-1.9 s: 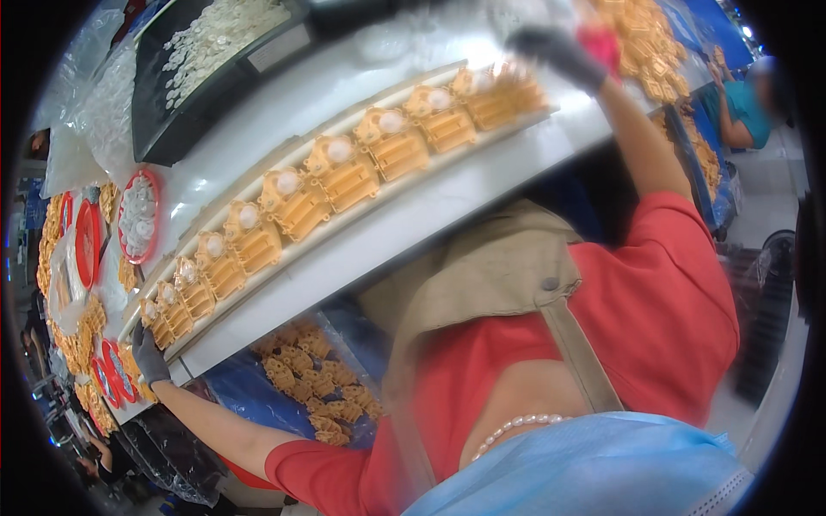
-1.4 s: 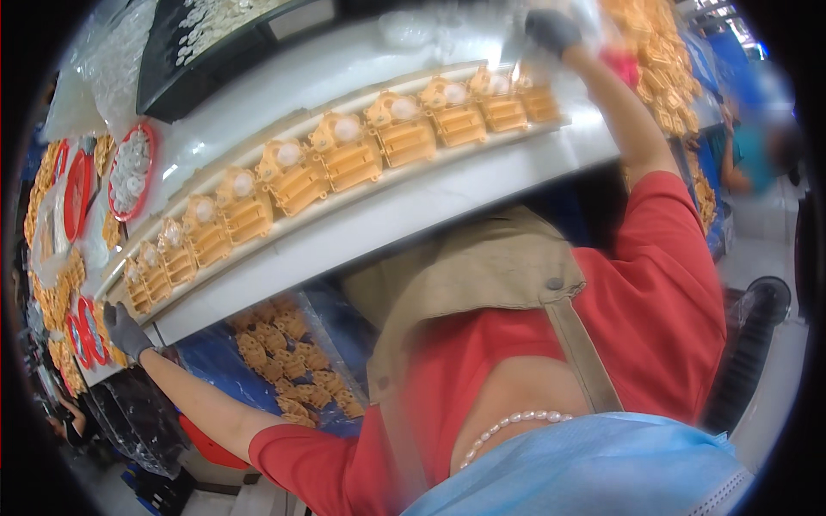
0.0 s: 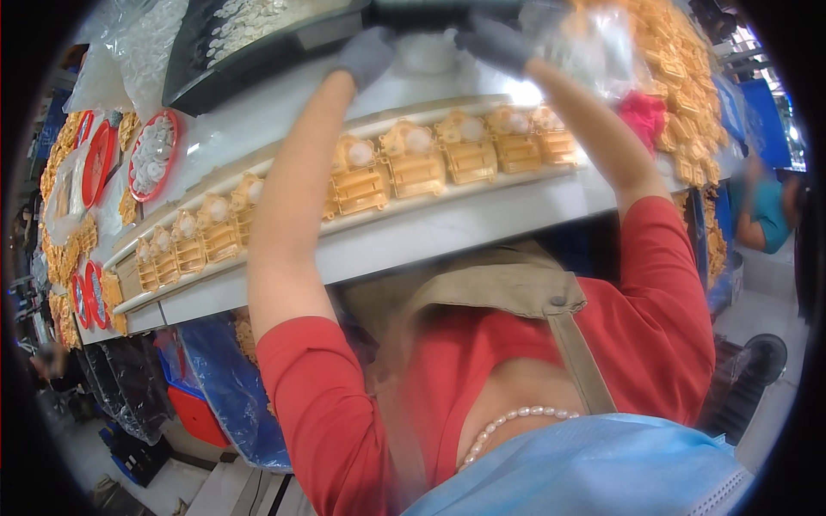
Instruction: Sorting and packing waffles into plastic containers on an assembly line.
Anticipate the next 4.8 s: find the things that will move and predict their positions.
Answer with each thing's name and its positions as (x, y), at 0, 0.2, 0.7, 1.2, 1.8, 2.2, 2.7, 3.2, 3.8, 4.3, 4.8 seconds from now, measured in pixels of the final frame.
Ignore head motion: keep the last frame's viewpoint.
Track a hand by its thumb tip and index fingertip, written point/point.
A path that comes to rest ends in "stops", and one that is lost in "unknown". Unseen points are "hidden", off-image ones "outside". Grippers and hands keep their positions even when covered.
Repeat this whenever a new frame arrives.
small white plastic gear: hidden hidden hidden hidden hidden hidden (398, 29) hidden hidden hidden (334, 223)
left hand: (387, 46)/(387, 31) (385, 52)/(382, 36) (377, 83)/(371, 57) (336, 101)/(343, 63) (301, 139)/(304, 101) (292, 151)/(292, 114) (254, 191)/(249, 157) (196, 344)/(183, 332) (295, 402)/(296, 403) (291, 399)/(282, 396) (293, 412)/(274, 409)
right hand: (457, 35)/(463, 33) (448, 32)/(458, 33) (425, 35)/(434, 33) (438, 79)/(445, 72) (418, 71)/(422, 68) (415, 60)/(418, 56) (412, 39)/(411, 36) (415, 42)/(399, 45) (354, 131)/(339, 130) (323, 201)/(310, 212) (364, 228)/(347, 225)

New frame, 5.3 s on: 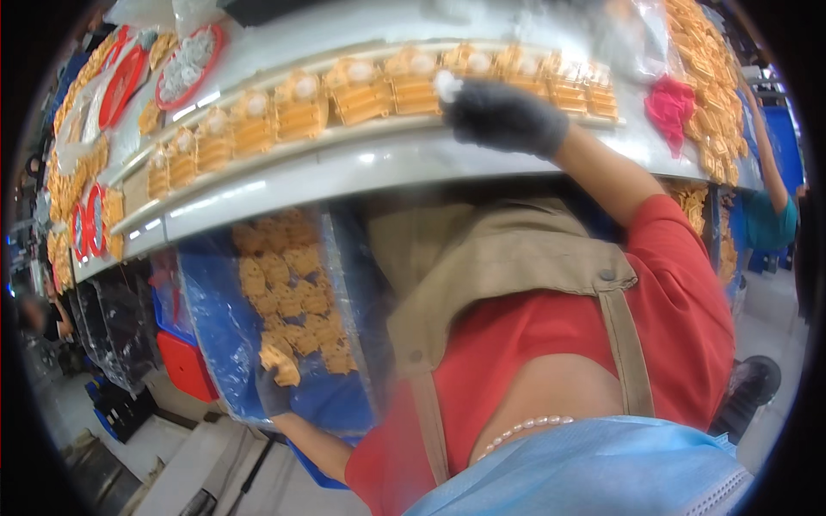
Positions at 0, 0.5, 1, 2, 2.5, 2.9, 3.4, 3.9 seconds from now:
orange plastic gearbox housing: (279, 361) (399, 192) (428, 164) (424, 163) (422, 156) (427, 146) (404, 147) (384, 150)
small white plastic gear: (447, 85) (426, 117) (431, 130) (421, 133) (423, 126) (428, 117) (410, 117) (392, 117)
left hand: (273, 366)/(267, 353) (389, 198)/(376, 161) (435, 175)/(397, 136) (420, 172)/(392, 135) (427, 168)/(392, 133) (433, 156)/(397, 125) (411, 159)/(377, 129) (388, 164)/(350, 137)
right hand: (456, 113)/(449, 108) (451, 121)/(426, 122) (448, 133)/(441, 128) (435, 142)/(431, 120) (431, 129)/(428, 120) (440, 116)/(438, 109) (414, 124)/(408, 116) (389, 125)/(383, 119)

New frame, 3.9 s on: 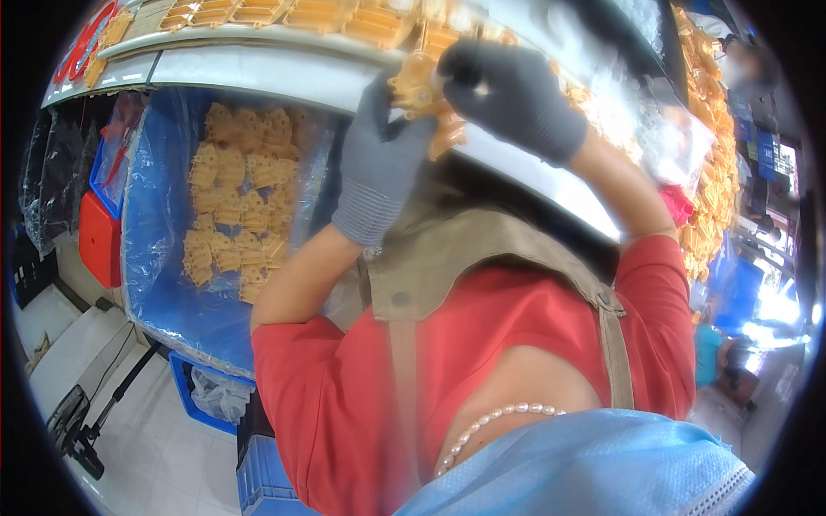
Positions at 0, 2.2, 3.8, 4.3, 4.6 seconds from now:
orange plastic gearbox housing: (426, 103) hidden (100, 66) stops
orange plastic gearbox housing: hidden hidden (246, 278) (236, 283) (226, 270)
small white plastic gear: (435, 80) hidden (112, 48) stops
right hand: (455, 82)/(451, 73) (605, 75)/(602, 62) (575, 61)/(576, 70) (540, 74)/(547, 84) (539, 64)/(547, 70)

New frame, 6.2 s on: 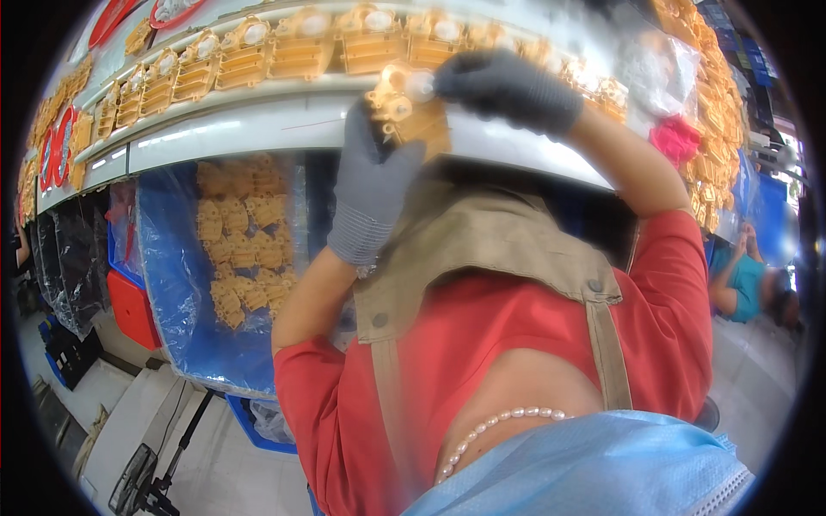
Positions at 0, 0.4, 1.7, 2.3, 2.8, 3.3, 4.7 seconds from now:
orange plastic gearbox housing: (410, 114) (404, 120) (77, 145) (74, 145) (86, 114) stops
left hand: (417, 140)/(380, 96) (409, 137)/(386, 88) (74, 154)/(72, 140) (60, 164)/(54, 163) outside outside outside
right hand: (440, 86)/(437, 88) (463, 82)/(462, 87) (558, 70)/(555, 80) (609, 92)/(599, 86) (585, 5)/(580, 4) outside (599, 6)/outside

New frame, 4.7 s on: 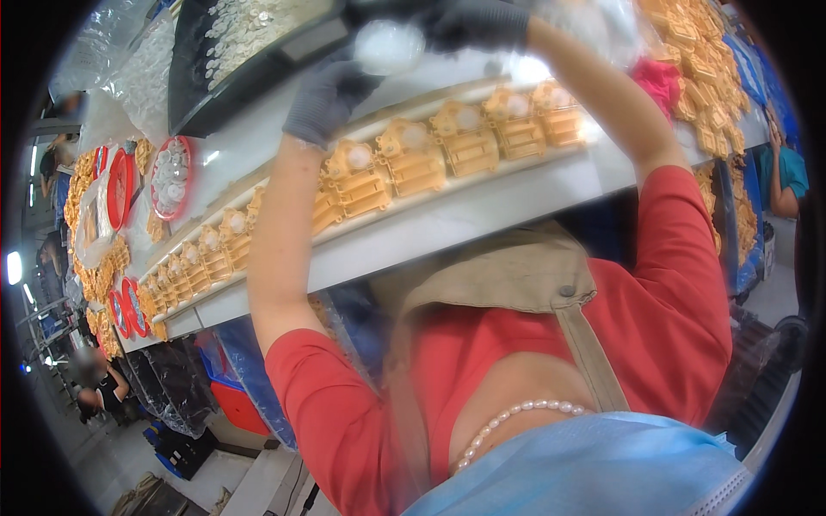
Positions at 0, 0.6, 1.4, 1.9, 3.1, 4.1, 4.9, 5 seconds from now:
round translucent plastic tub: (388, 46) (386, 47) (402, 34) (415, 21) (418, 32) (402, 42) stops
small white plastic gear: hidden hidden hidden hidden hidden (391, 26) (407, 17) (421, 8)
left hand: (355, 64)/(365, 51) (353, 68)/(363, 62) (367, 55)/(378, 52) (375, 39)/(389, 40) (378, 47)/(392, 45) (357, 65)/(369, 62) (351, 71)/(365, 53) (349, 71)/(364, 53)
right hand: (435, 34)/(413, 31) (505, 40)/(491, 28) (496, 45)/(494, 33) (489, 52)/(487, 41) (476, 44)/(476, 37) (405, 6)/(419, 24) (433, 7)/(436, 23) outside/(434, 8)

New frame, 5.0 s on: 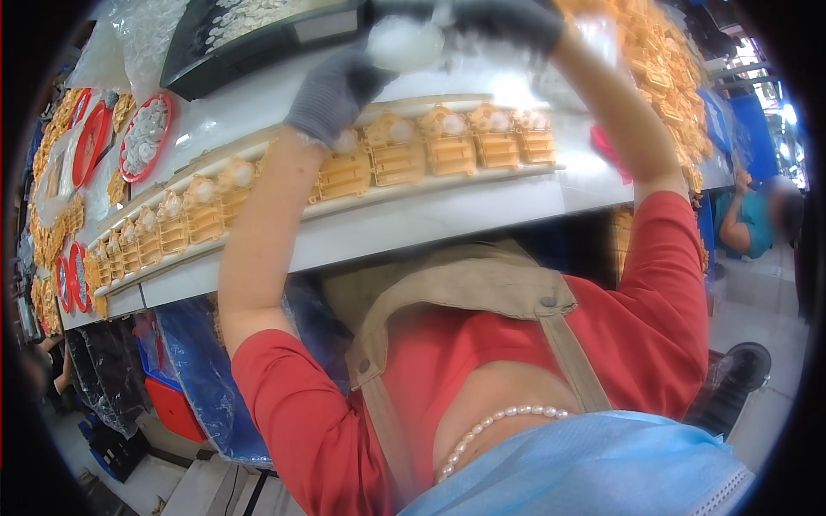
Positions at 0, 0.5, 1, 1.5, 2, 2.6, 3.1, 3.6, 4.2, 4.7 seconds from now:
round translucent plastic tub: (405, 44) (408, 40) (415, 42) (415, 45) (417, 46) (427, 53) (424, 57) (415, 54) (399, 64) (390, 69)
small white plastic gear: (443, 15) (453, 48) hidden hidden hidden (454, 17) (448, 20) (457, 18) (438, 40) hidden
left hand: (365, 54)/(378, 44) (363, 47)/(376, 50) (369, 48)/(381, 51) (372, 47)/(385, 50) (370, 46)/(383, 50) (398, 64)/(403, 50) (382, 58)/(396, 46) (373, 55)/(386, 45) (370, 64)/(371, 54) (318, 57)/(317, 46)
right hand: (455, 9)/(452, 19) (475, 52)/(484, 54) (479, 46)/(483, 51) (465, 59)/(465, 59) (475, 43)/(482, 53) (472, 7)/(468, 15) (463, 16)/(463, 21) (474, 16)/(472, 21) (450, 42)/(447, 45) (426, 64)/(427, 57)

